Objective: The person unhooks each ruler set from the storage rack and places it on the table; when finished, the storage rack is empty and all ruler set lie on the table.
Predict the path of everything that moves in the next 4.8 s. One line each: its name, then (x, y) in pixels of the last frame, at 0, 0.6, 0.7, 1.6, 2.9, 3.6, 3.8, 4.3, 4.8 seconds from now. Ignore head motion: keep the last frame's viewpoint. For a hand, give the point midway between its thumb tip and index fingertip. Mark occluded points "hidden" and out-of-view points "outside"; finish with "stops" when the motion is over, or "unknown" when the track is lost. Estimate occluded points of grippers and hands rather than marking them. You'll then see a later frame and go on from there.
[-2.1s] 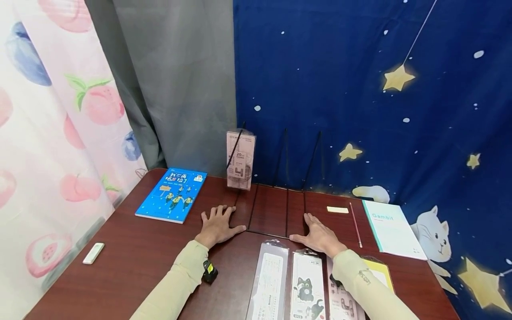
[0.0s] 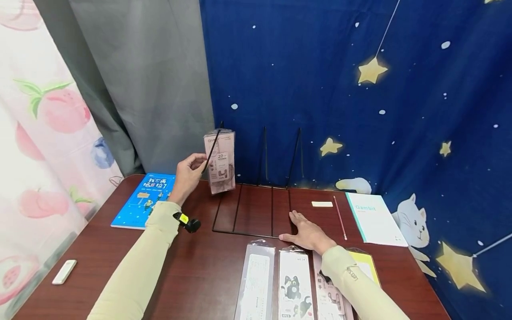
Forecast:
pink packaged ruler set: (221, 163) (218, 169) (217, 172) (215, 185) (211, 207) (209, 217) (208, 219) (207, 226) (214, 253)
left hand: (205, 159) (201, 166) (202, 168) (198, 180) (193, 202) (189, 211) (188, 213) (185, 219) (196, 240)

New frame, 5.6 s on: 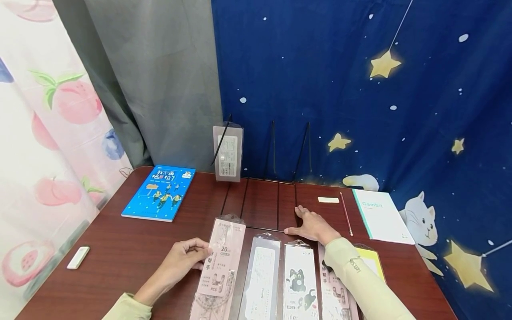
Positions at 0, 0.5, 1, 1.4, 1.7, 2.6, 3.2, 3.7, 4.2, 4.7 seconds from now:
translucent gray packaged ruler set: (228, 154) (228, 154) (228, 154) (228, 154) (228, 154) (228, 154) (229, 153) (227, 157) (227, 167) (225, 176)
left hand: (207, 252) (207, 259) (206, 261) (203, 262) (204, 236) (204, 158) (215, 146) (213, 149) (213, 159) (210, 168)

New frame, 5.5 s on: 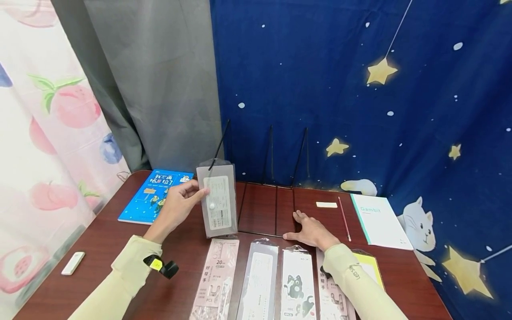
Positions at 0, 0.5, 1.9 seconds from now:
translucent gray packaged ruler set: (218, 199) (214, 207) (173, 273)
left hand: (204, 191) (200, 199) (168, 248)

